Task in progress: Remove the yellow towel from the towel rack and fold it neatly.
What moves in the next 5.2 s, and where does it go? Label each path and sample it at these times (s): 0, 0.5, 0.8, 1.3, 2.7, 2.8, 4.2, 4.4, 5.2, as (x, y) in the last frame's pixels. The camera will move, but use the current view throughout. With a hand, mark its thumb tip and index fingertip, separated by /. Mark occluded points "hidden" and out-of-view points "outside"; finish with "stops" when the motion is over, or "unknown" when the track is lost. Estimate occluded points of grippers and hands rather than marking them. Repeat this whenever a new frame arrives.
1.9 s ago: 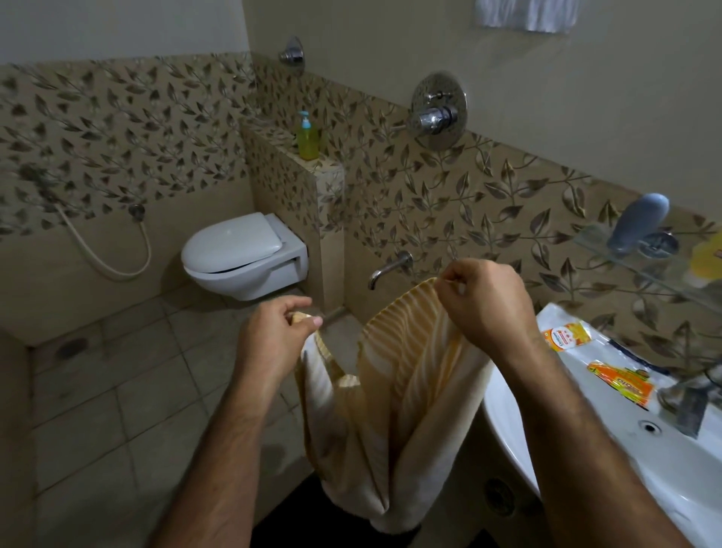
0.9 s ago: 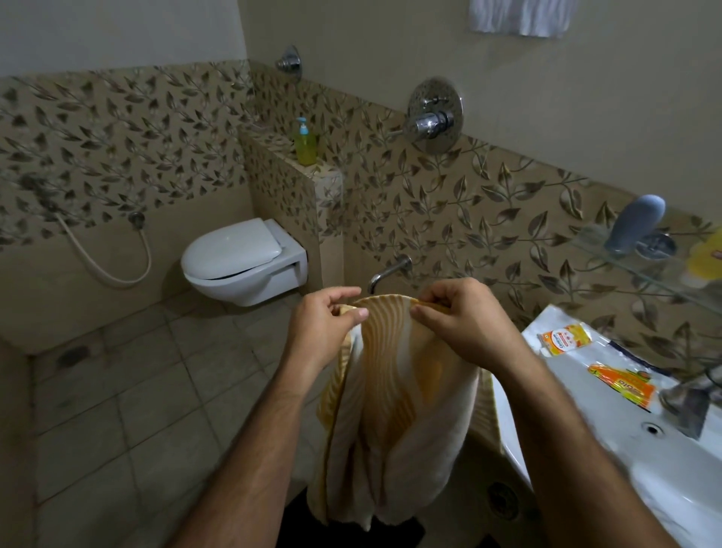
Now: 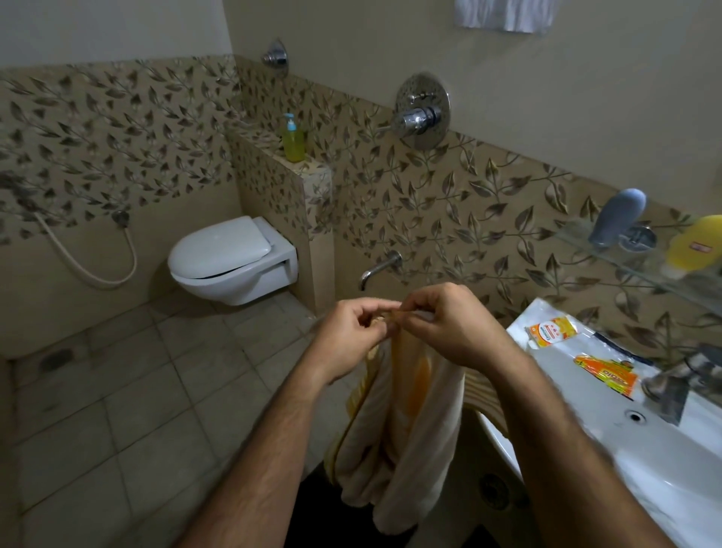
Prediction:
yellow and white striped towel: (403, 423) (401, 420) (396, 420) (404, 417) (390, 418) (390, 420) (371, 393) (372, 379) (359, 386)
left hand: (392, 322)/(406, 305) (397, 319)/(401, 292) (388, 309)/(393, 307) (394, 309)/(401, 306) (396, 313)/(395, 299) (396, 310)/(396, 302) (365, 249)/(379, 243) (346, 234)/(357, 230) (265, 261)/(268, 262)
right hand: (397, 316)/(397, 322) (414, 309)/(414, 315) (414, 314)/(422, 323) (416, 313)/(423, 321) (411, 312)/(415, 317) (403, 313)/(409, 319) (380, 363)/(374, 356) (400, 348)/(402, 350) (401, 304)/(401, 322)

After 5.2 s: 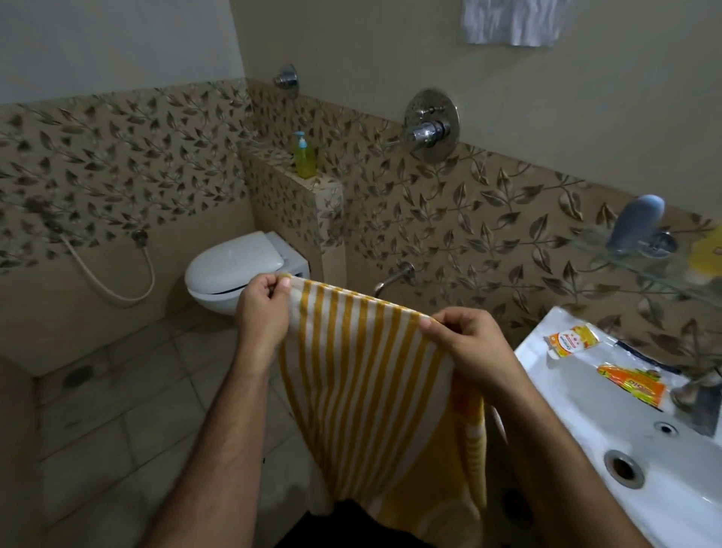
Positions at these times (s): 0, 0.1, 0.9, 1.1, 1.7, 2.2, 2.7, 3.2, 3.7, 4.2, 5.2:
yellow and white striped towel: (381, 401) (381, 408) (382, 438) (383, 434) (380, 410) (386, 407) (402, 398) (425, 411) (419, 394) (431, 393) (429, 383)
left hand: (285, 278)/(287, 278) (291, 288)/(293, 291) (380, 335)/(399, 320) (376, 313)/(390, 303) (367, 272)/(377, 259) (343, 260)/(353, 247) (340, 280)/(346, 276) (404, 319)/(407, 267) (426, 297)/(430, 294) (413, 266)/(427, 259) (389, 266)/(396, 261)
right hand: (421, 318)/(421, 336) (421, 311)/(427, 334) (389, 331)/(390, 342) (385, 337)/(387, 339) (391, 347)/(384, 358) (410, 353)/(409, 363) (443, 288)/(442, 306) (421, 297)/(419, 302) (432, 294)/(437, 301) (425, 315)/(427, 321) (464, 297)/(476, 302)

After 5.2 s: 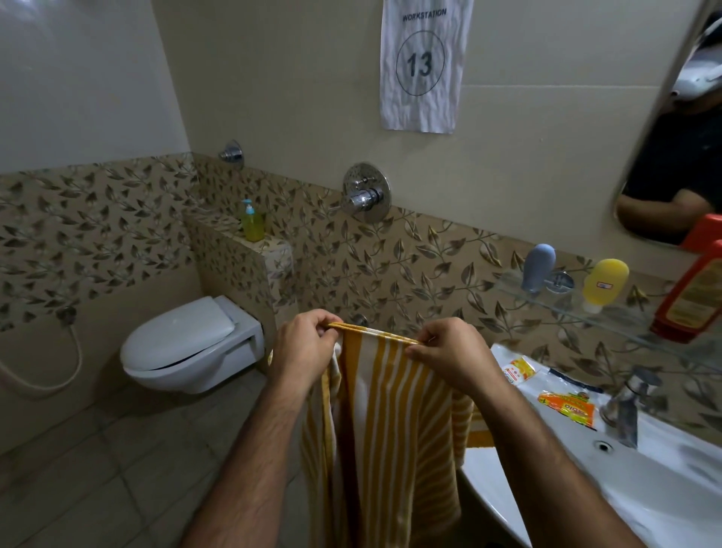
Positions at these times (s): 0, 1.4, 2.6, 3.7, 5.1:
yellow and white striped towel: (381, 435) (371, 430) (386, 443) (371, 433) (404, 453)
left hand: (334, 324)/(340, 318) (357, 328)/(366, 324) (332, 365)/(336, 362) (351, 342)/(359, 339) (367, 380)/(352, 333)
right hand: (405, 346)/(415, 349) (382, 351)/(390, 359) (400, 340)/(403, 350) (408, 349)/(411, 356) (415, 344)/(412, 351)

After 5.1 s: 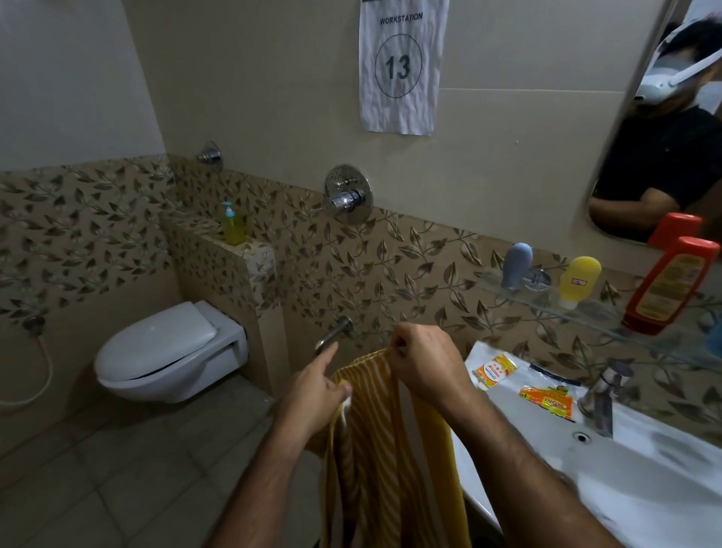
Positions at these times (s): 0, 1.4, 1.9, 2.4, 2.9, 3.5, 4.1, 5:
yellow and white striped towel: (389, 454) (369, 430) (368, 447) (326, 451) (314, 482) (323, 486) (320, 442) (313, 442)
left hand: (351, 383)/(335, 336) (321, 348)/(319, 329) (217, 348)/(210, 344) (255, 354)/(247, 350) (309, 374)/(306, 371) (315, 370)/(311, 365) (308, 354)/(309, 343) (281, 314)/(280, 302)
right hand: (398, 345)/(395, 353) (415, 319)/(409, 329) (465, 284)/(460, 295) (373, 323)/(374, 332) (316, 372)/(316, 377) (317, 375)/(306, 376) (324, 386)/(329, 363) (333, 470)/(344, 425)

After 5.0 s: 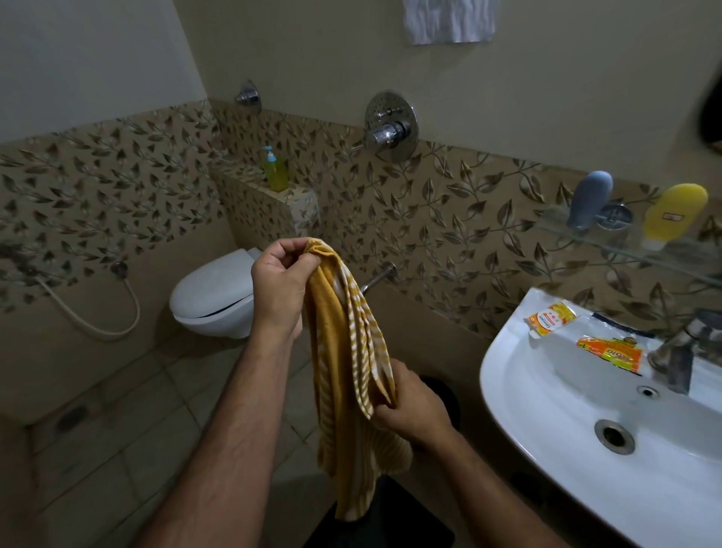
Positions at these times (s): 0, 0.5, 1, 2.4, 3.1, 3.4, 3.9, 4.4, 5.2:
yellow and white striped towel: (352, 379) (340, 355) (327, 347) (366, 347) (352, 335) (349, 330) (359, 342) (386, 332) (355, 313)
left hand: (317, 254)/(314, 242) (247, 270)/(242, 250) (239, 263)/(236, 243) (247, 266)/(247, 254) (226, 243)/(220, 231) (218, 234)/(215, 219) (232, 209)/(234, 197) (266, 285)/(330, 313) (305, 205)/(324, 219)
right hand: (373, 405)/(384, 365) (459, 310)/(442, 315) (465, 271)/(443, 265) (426, 227)/(434, 240) (458, 214)/(460, 213) (474, 200)/(466, 204) (440, 248)/(444, 241) (407, 164)/(395, 176) (429, 275)/(429, 274)

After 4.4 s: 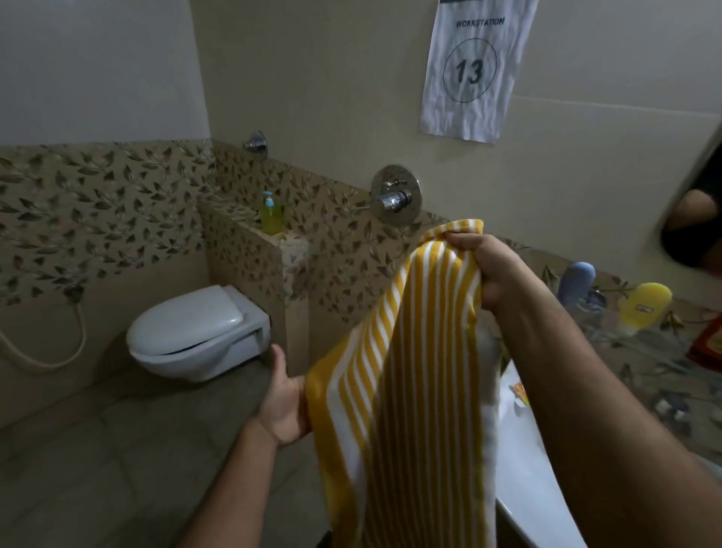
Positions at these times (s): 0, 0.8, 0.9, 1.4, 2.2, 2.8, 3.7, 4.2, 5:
yellow and white striped towel: (412, 395) (377, 373) (382, 374) (402, 346) (395, 379) (390, 361) (383, 364) (382, 344) (399, 329)
left hand: (293, 337)/(348, 370) (343, 263)/(354, 277) (329, 260)/(343, 274) (262, 224)/(309, 242) (315, 326)/(316, 319) (303, 284)/(310, 285) (288, 288)/(293, 277) (287, 270)/(287, 269) (286, 249)/(290, 245)
right hand: (444, 240)/(429, 247) (453, 342)/(443, 339) (466, 311)/(452, 312) (499, 243)/(473, 251) (481, 272)/(468, 284) (486, 303)/(468, 306) (473, 300)/(465, 297) (478, 290)/(468, 281) (507, 251)/(505, 245)

